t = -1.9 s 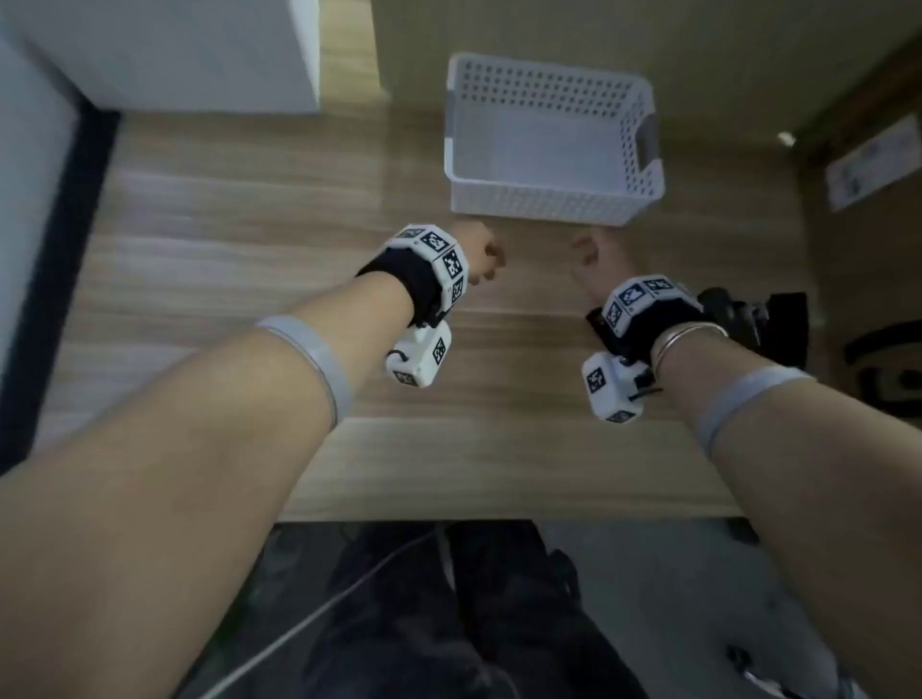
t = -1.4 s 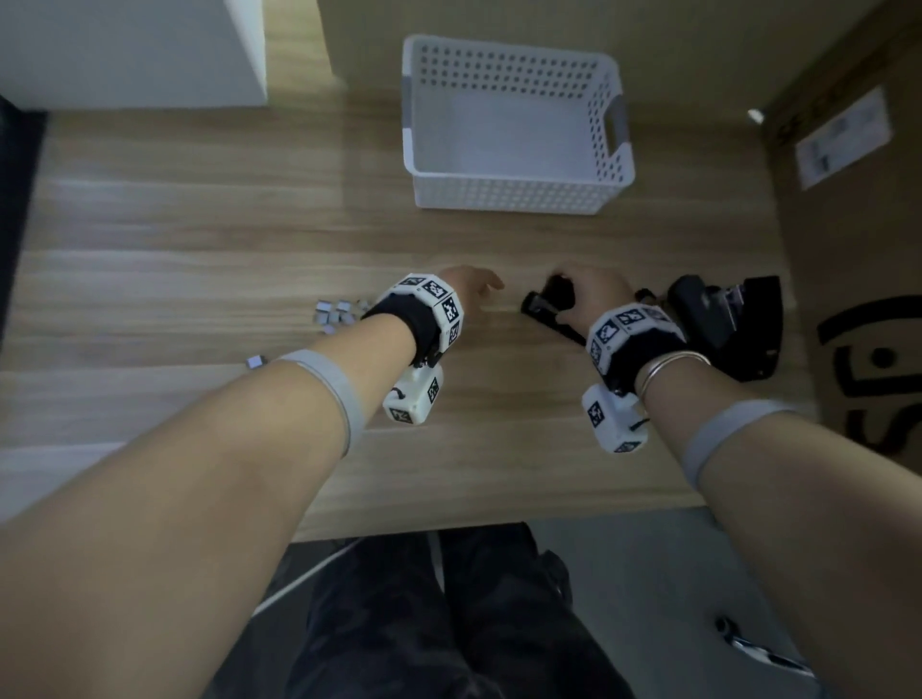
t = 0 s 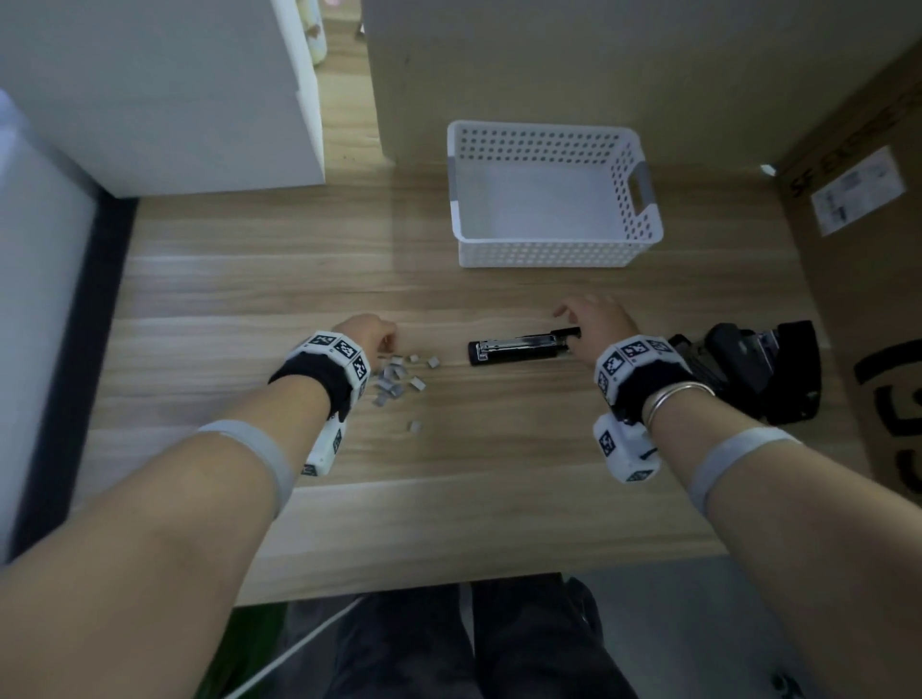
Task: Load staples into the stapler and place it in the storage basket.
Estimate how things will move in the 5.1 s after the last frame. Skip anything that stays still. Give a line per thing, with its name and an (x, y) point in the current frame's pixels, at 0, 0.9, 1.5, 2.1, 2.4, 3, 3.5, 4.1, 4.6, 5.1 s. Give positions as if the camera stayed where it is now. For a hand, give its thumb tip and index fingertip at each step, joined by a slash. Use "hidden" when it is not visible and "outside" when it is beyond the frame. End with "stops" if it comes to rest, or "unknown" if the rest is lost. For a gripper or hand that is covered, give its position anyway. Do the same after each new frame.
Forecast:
small black stapler: (526, 346) (532, 344) (541, 344) (533, 346) (543, 345) (539, 346) (553, 343) (550, 342) (534, 345) (552, 342)
short staple strip: hidden (484, 318) (503, 344) (512, 342) hidden hidden hidden hidden hidden hidden
short staple strip: hidden hidden hidden hidden (432, 361) (435, 361) (480, 325) (503, 344) (513, 341) hidden
left hand: (374, 358)/(389, 347) (482, 330)/(478, 323) (485, 355)/(482, 337) (486, 354)/(481, 339) (419, 342)/(435, 330) (429, 362)/(439, 357) (486, 329)/(478, 325) (485, 355)/(482, 339) (486, 355)/(482, 339) (401, 385)/(418, 374)
right hand: (573, 337)/(556, 314) (485, 327)/(478, 314) (505, 342)/(507, 344) (517, 338)/(521, 334) (541, 317)/(532, 321) (523, 328)/(519, 335) (484, 332)/(485, 327) (507, 337)/(506, 341) (517, 337)/(517, 332) (514, 329)/(507, 329)

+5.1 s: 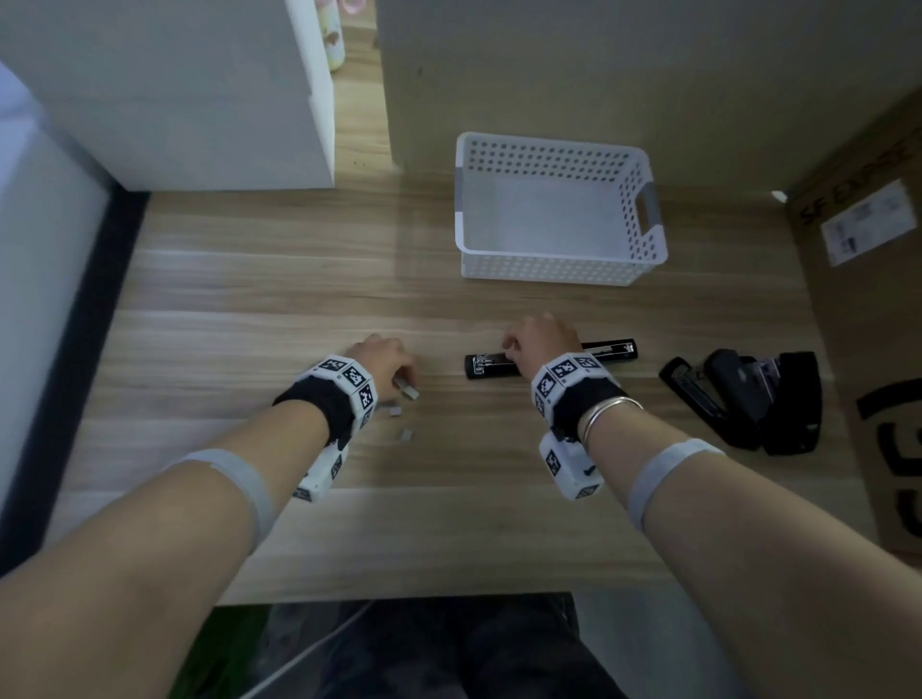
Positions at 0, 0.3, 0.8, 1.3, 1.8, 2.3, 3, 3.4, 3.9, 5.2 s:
short staple strip: (411, 391) (413, 386) (475, 336) (496, 358) (488, 358) (515, 356) hidden hidden hidden hidden
short staple strip: hidden hidden hidden hidden hidden hidden (401, 381) (444, 345) (491, 351) hidden
left hand: (394, 392)/(412, 382) (423, 388)/(422, 378) (483, 347)/(479, 336) (478, 369)/(478, 354) (480, 366)/(477, 354) (474, 366)/(475, 355) (399, 380)/(408, 370) (445, 347)/(450, 344) (482, 367)/(479, 346) (373, 360)/(382, 351)
right hand: (511, 343)/(504, 343) (504, 347)/(498, 349) (482, 350)/(484, 344) (500, 357)/(501, 359) (494, 362)/(492, 360) (524, 353)/(518, 341) (498, 344)/(488, 343) (486, 344)/(473, 336) (497, 354)/(495, 354) (497, 349)/(495, 341)

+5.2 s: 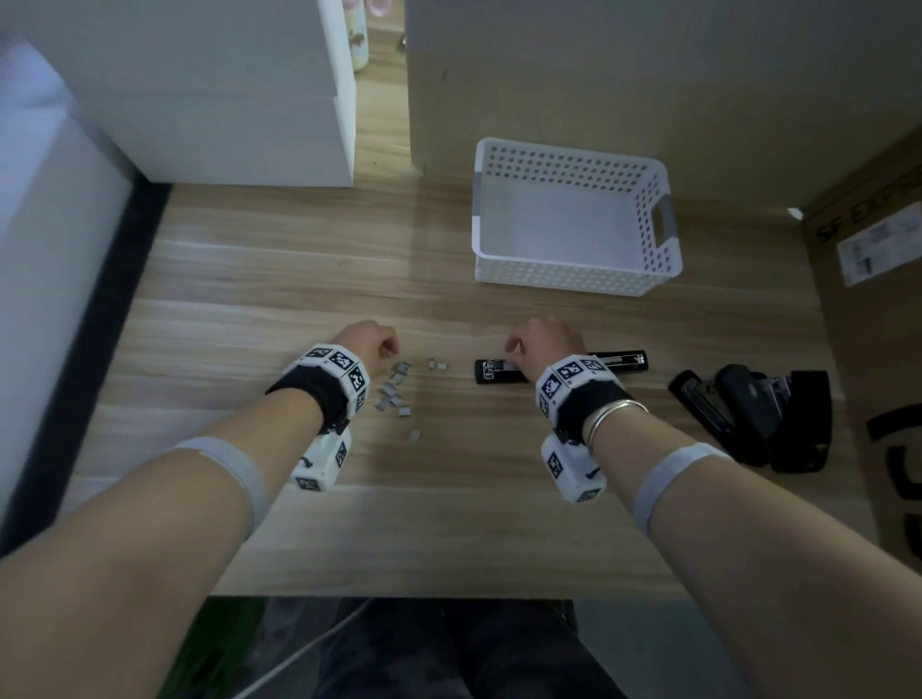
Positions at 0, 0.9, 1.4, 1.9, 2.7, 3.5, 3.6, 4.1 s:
small black stapler: (556, 366) (559, 366) (560, 367) (560, 365) (543, 369) (503, 362) (500, 363) (511, 363)
short staple strip: hidden (412, 347) (489, 337) (496, 364) hidden hidden hidden hidden
left hand: (385, 359)/(394, 351) (420, 344)/(417, 344) (489, 341)/(484, 340) (482, 381)/(485, 354) (486, 372)/(490, 351) (488, 365)/(487, 354) (487, 365)/(486, 353) (476, 347)/(489, 337)
right hand: (508, 354)/(506, 346) (510, 352)/(504, 354) (487, 346)/(488, 344) (501, 360)/(504, 370) (594, 356)/(592, 361) (507, 366)/(516, 355) (503, 370)/(510, 355) (541, 377)/(528, 361)

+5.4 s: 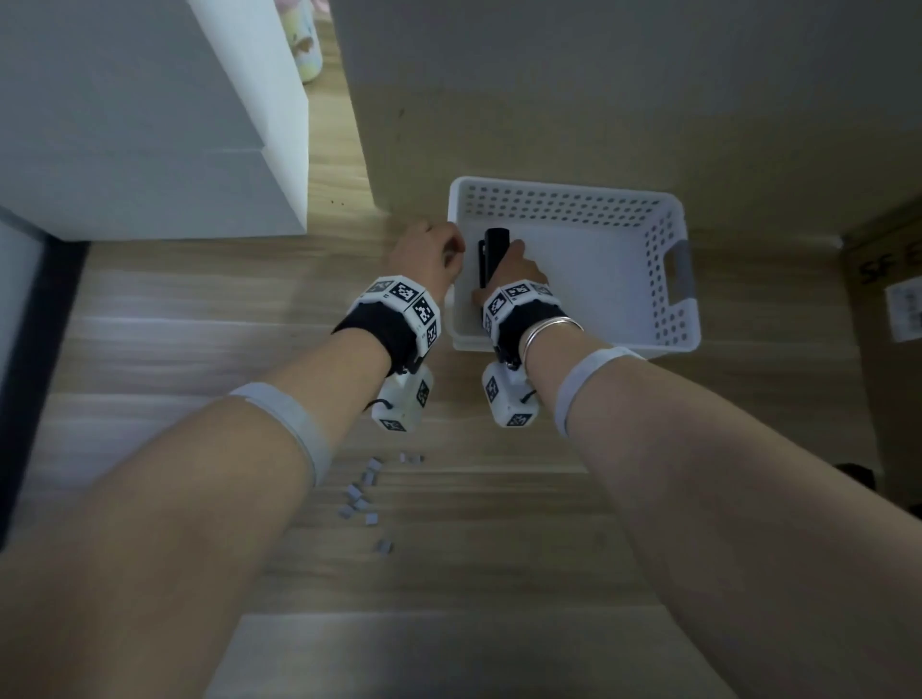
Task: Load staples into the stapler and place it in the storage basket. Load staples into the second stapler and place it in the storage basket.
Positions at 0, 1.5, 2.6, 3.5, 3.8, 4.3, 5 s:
small black stapler: (494, 255) (495, 279) stops
short staple strip: hidden hidden hidden hidden (373, 465) (394, 449) (498, 427)
left hand: (454, 253)/(456, 245) (531, 459)/(536, 423) (495, 478)/(486, 440) (380, 467)/(387, 431) (370, 474)/(376, 455) (392, 464)/(397, 447) (485, 441)/(500, 421)
right hand: (480, 293)/(514, 255) (638, 461)/(626, 444) (706, 469)/(692, 442) (512, 455)/(494, 449) (505, 462)/(491, 459) (505, 460)/(490, 460) (491, 436)/(487, 428)

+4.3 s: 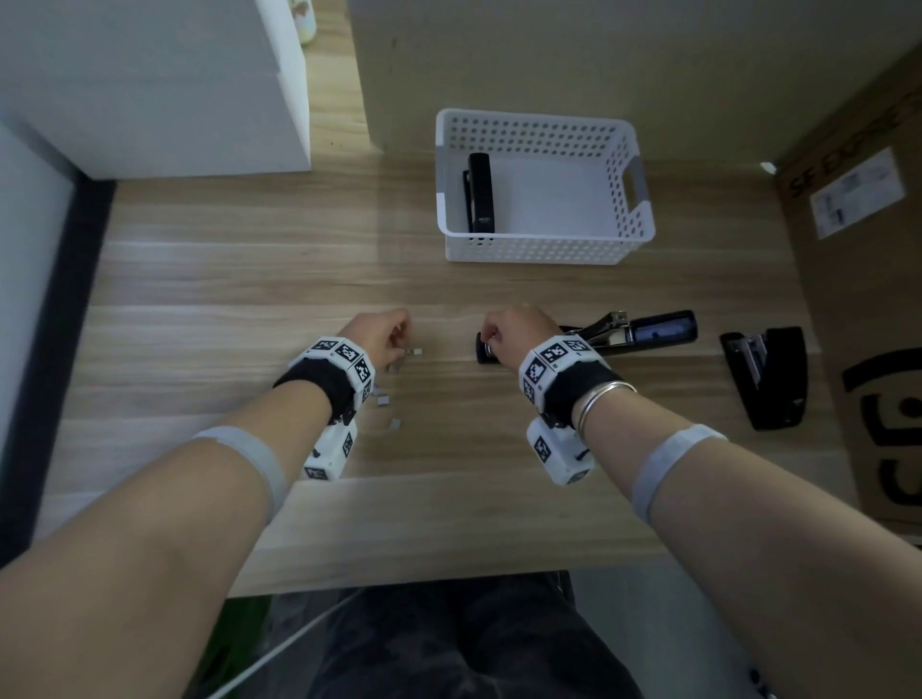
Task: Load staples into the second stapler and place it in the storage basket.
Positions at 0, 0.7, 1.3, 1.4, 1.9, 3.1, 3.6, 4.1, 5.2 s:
short staple strip: (401, 339) (490, 304) (510, 338) (509, 340) (508, 341) hidden hidden hidden hidden
short staple strip: hidden hidden hidden hidden hidden hidden (399, 354) (448, 332) (506, 339)
left hand: (400, 351)/(403, 338) (479, 315)/(490, 299) (487, 350)/(488, 331) (484, 351)/(487, 332) (482, 349)/(486, 334) (477, 347)/(485, 334) (390, 367)/(400, 352) (442, 334)/(453, 328) (486, 347)/(495, 332)
right hand: (497, 334)/(484, 340) (484, 310)/(480, 311) (512, 333)/(506, 329) (510, 333)/(506, 328) (506, 337)/(505, 329) (549, 327)/(541, 324) (515, 331)/(508, 330) (492, 330)/(484, 325) (502, 332)/(509, 333)

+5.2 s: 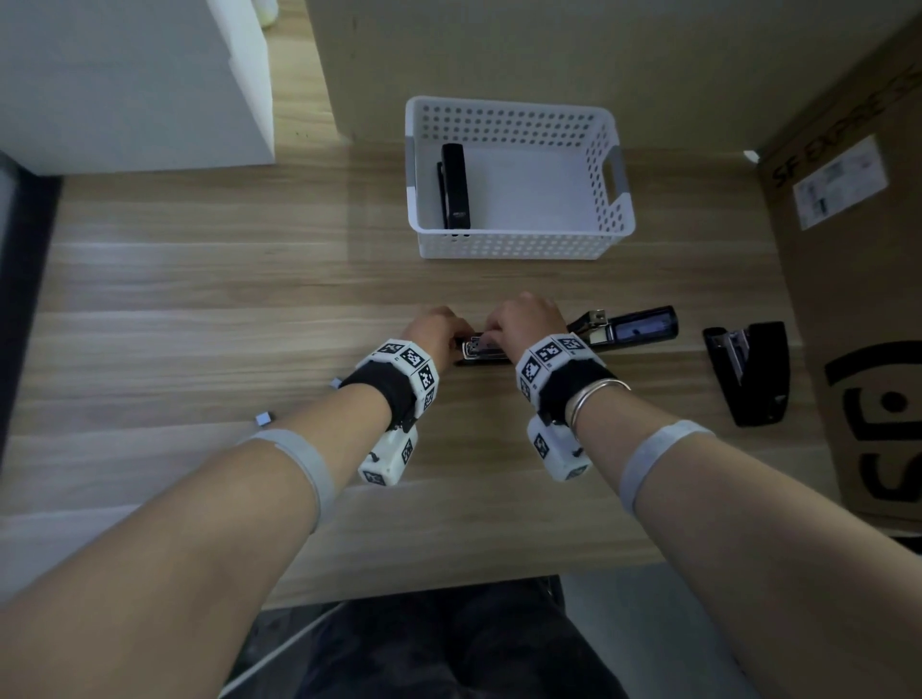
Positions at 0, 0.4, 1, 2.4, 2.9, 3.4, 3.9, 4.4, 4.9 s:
short staple strip: hidden hidden (345, 379) (472, 316) (486, 338) (488, 341) hidden hidden hidden
short staple strip: hidden hidden hidden hidden hidden hidden hidden (402, 372) (439, 325)
left hand: (462, 349)/(472, 332) (426, 353)/(443, 339) (334, 389)/(350, 375) (470, 324)/(465, 312) (466, 357)/(470, 332) (463, 356)/(470, 333) (429, 338)/(451, 328) (398, 368)/(409, 363) (445, 328)/(446, 321)
right hand: (478, 333)/(487, 333) (512, 320)/(507, 324) (481, 339)/(476, 340) (474, 319)/(469, 319) (484, 336)/(487, 333) (485, 337)/(487, 332) (519, 327)/(509, 329) (505, 337)/(492, 330) (480, 325)/(466, 316)

